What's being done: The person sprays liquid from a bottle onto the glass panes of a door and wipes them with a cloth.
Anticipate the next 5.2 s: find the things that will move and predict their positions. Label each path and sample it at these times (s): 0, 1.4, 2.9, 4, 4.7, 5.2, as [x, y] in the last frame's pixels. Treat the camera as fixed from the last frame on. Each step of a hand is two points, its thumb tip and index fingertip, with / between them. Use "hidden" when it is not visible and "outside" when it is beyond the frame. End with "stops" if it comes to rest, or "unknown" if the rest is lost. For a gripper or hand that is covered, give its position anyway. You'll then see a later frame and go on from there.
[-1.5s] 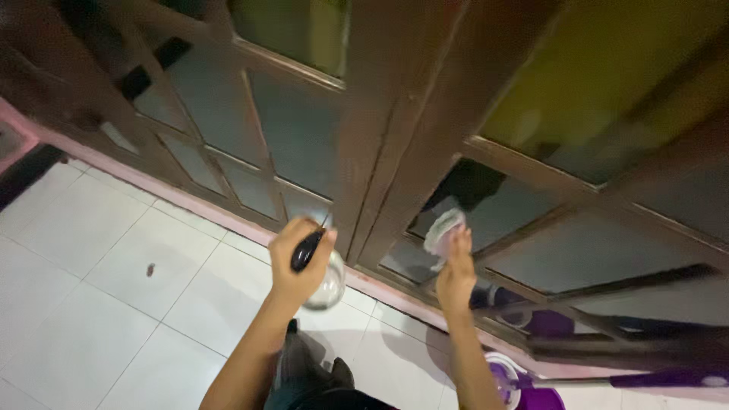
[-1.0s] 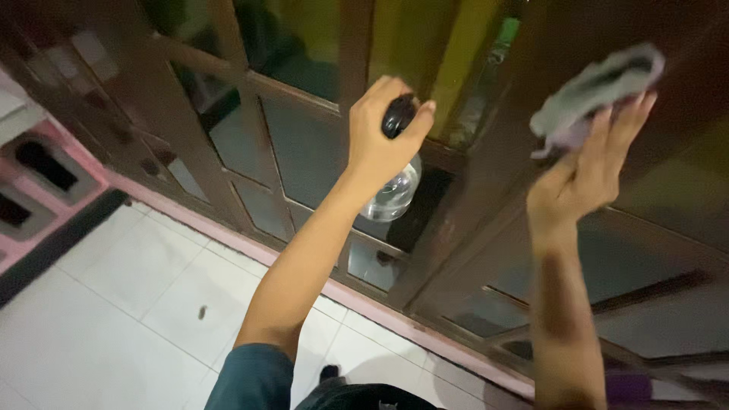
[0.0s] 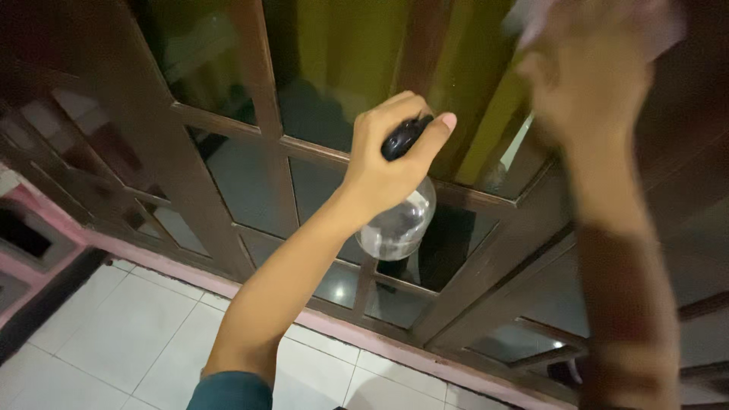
clear spray bottle with black nozzle: [399, 205] [399, 208] [375, 219] [387, 239] [385, 197] [367, 205]
light purple cloth: [592, 20] hidden [547, 42] hidden [563, 157] [424, 139]
left hand: [445, 119]/[417, 137] [435, 138]/[417, 155] [397, 165]/[386, 177] [422, 179]/[407, 190] [408, 106]/[386, 120] [372, 108]/[352, 131]

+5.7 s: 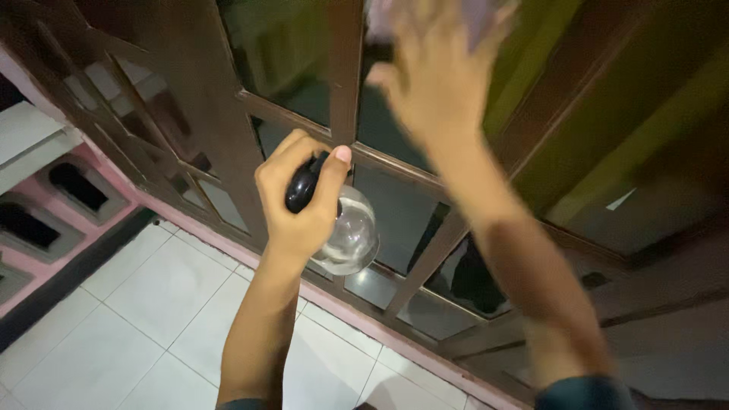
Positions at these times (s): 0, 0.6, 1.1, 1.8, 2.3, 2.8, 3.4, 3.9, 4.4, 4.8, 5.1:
clear spray bottle with black nozzle: [341, 222] [339, 223] [350, 238] [324, 248] [329, 281] [342, 282] [343, 300] [334, 313] [356, 252] [396, 205] [408, 233]
light purple cloth: [439, 17] [413, 164] [400, 136] [378, 85] [492, 114] [477, 126] [464, 137] [504, 157] [525, 156] [524, 160] [517, 129]
left hand: [342, 148]/[328, 168] [346, 153]/[334, 168] [367, 162]/[352, 180] [333, 162]/[319, 180] [345, 186]/[326, 207] [353, 200]/[341, 218] [350, 228]/[339, 243] [335, 235]/[327, 253] [374, 162]/[358, 170] [426, 113]/[407, 122] [452, 130]/[423, 145]
right hand: [376, 72]/[399, 13] [384, 204]/[391, 161] unknown

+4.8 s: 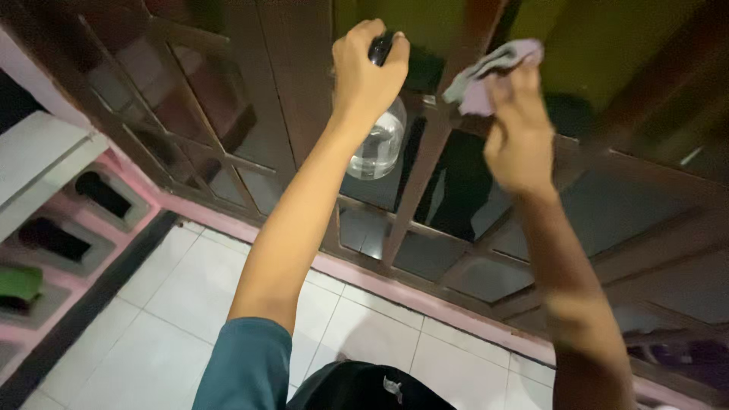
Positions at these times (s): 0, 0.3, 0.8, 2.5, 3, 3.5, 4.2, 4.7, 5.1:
clear spray bottle with black nozzle: [378, 129] [389, 142] [367, 170] [359, 200] [350, 243] [371, 214] [335, 236] [308, 238] [299, 243]
light purple cloth: [492, 77] [485, 52] outside hidden [485, 97] [585, 90] [401, 140] [388, 201] [362, 157]
left hand: [400, 32]/[383, 45] [422, 35]/[397, 54] [404, 74]/[380, 94] [389, 135]/[373, 154] [367, 191]/[357, 203] [395, 183]/[385, 177] [347, 205]/[338, 211] [318, 215]/[312, 220] [310, 222]/[306, 226]
right hand: [506, 119]/[493, 79] [460, 92]/[465, 49] [444, 22]/outside [454, 9]/outside [471, 111]/[483, 83] [574, 115]/[611, 82] [390, 168]/[388, 142] [383, 214]/[390, 198] [344, 177]/[356, 157]

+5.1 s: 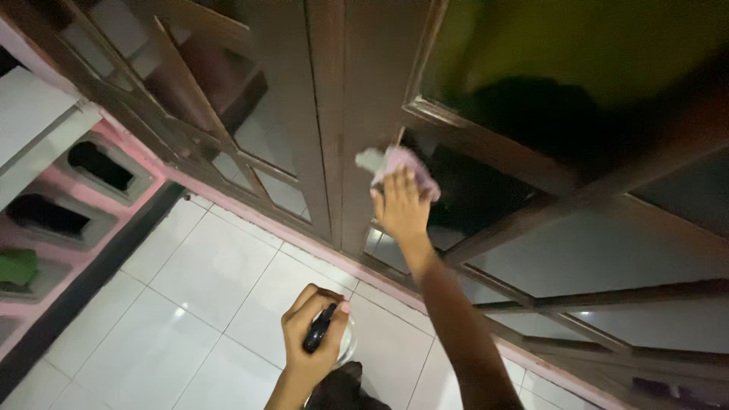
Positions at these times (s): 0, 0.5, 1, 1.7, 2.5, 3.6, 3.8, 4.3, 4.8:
clear spray bottle with black nozzle: [331, 337] [348, 342] [373, 338] [386, 282] [402, 307] [403, 323] [410, 320] [408, 323] [498, 309]
light purple cloth: [399, 171] [476, 208] [464, 254] [532, 348] [436, 249] [530, 251] [622, 222] [488, 283] [631, 357]
left hand: [346, 305]/[340, 310] [364, 309]/[358, 314] [399, 314]/[391, 315] [427, 267]/[412, 271] [424, 278]/[418, 281] [430, 292]/[422, 295] [434, 292]/[425, 297] [435, 300]/[424, 306] [550, 294]/[530, 292]
right hand: [375, 195]/[391, 171] [465, 241]/[496, 224] [447, 264]/[473, 246] [526, 373]/[544, 365] [436, 258]/[431, 238] [517, 252]/[542, 237] [553, 239]/[609, 231] [487, 301]/[481, 282] [610, 370]/[657, 372]

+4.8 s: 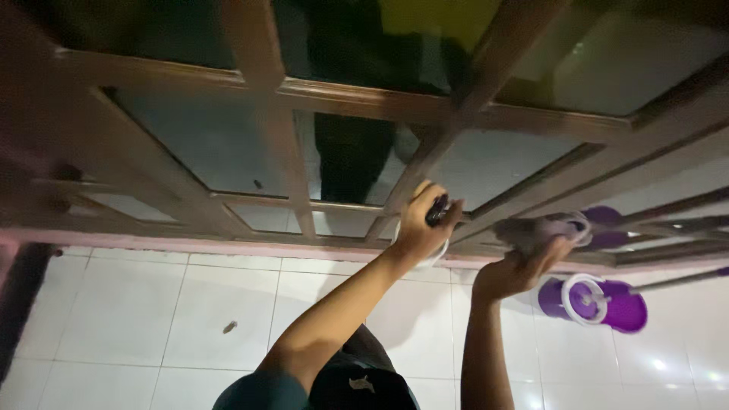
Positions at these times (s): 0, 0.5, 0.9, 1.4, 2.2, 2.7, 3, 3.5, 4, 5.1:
clear spray bottle with black nozzle: [426, 233] [407, 229] [402, 257] [420, 259] [419, 256] [419, 250] [419, 251] [430, 260] [437, 253] [464, 313]
light purple cloth: [542, 232] [545, 217] [454, 195] [521, 191] [460, 214] [596, 188] [468, 215] [490, 195] [553, 191] outside
left hand: [464, 204]/[448, 208] [447, 207]/[434, 213] [431, 232]/[418, 239] [449, 236]/[437, 238] [445, 236]/[438, 236] [445, 230]/[437, 233] [445, 230]/[438, 234] [457, 242]/[448, 242] [470, 239]/[460, 242] [479, 288]/[496, 281]
right hand: [531, 249]/[562, 237] [537, 226]/[561, 213] [438, 202]/[453, 189] [498, 198]/[551, 187] [426, 223]/[450, 204] [551, 196]/[592, 184] [440, 217]/[467, 201] [463, 204]/[494, 191] [521, 191]/[563, 189] outside

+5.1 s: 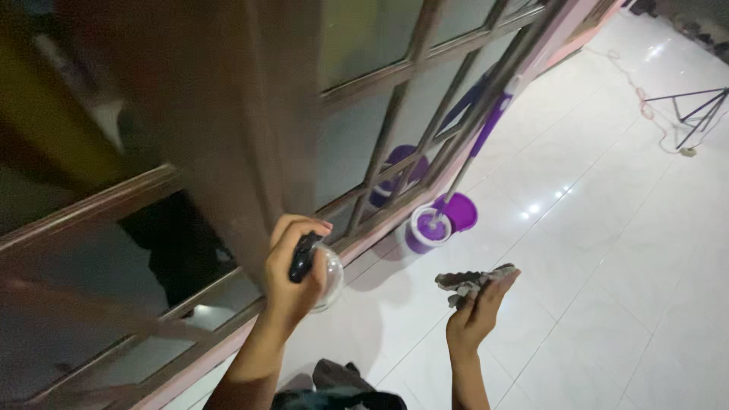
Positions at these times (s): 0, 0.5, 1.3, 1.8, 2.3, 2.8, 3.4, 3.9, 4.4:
clear spray bottle with black nozzle: [318, 273] [330, 306] [384, 315] [407, 301] [400, 289] [403, 301] [407, 298] [403, 314] [396, 309]
light purple cloth: [473, 282] [473, 262] [480, 139] [457, 141] [454, 152] [432, 137] [372, 77] [300, 93] hidden
left hand: [318, 249]/[323, 237] [328, 286]/[336, 276] [391, 286]/[393, 270] [411, 252]/[406, 251] [397, 231]/[384, 244] [401, 237]/[388, 247] [399, 234]/[388, 244] [393, 257]/[383, 266] [387, 249]/[378, 258]
right hand: [476, 290]/[497, 271] [478, 267]/[496, 257] [480, 136]/[496, 126] [441, 159]/[450, 135] [439, 169]/[454, 145] [413, 158]/[446, 144] [368, 121]/[382, 62] [305, 131]/[295, 81] [339, 56]/[342, 4]

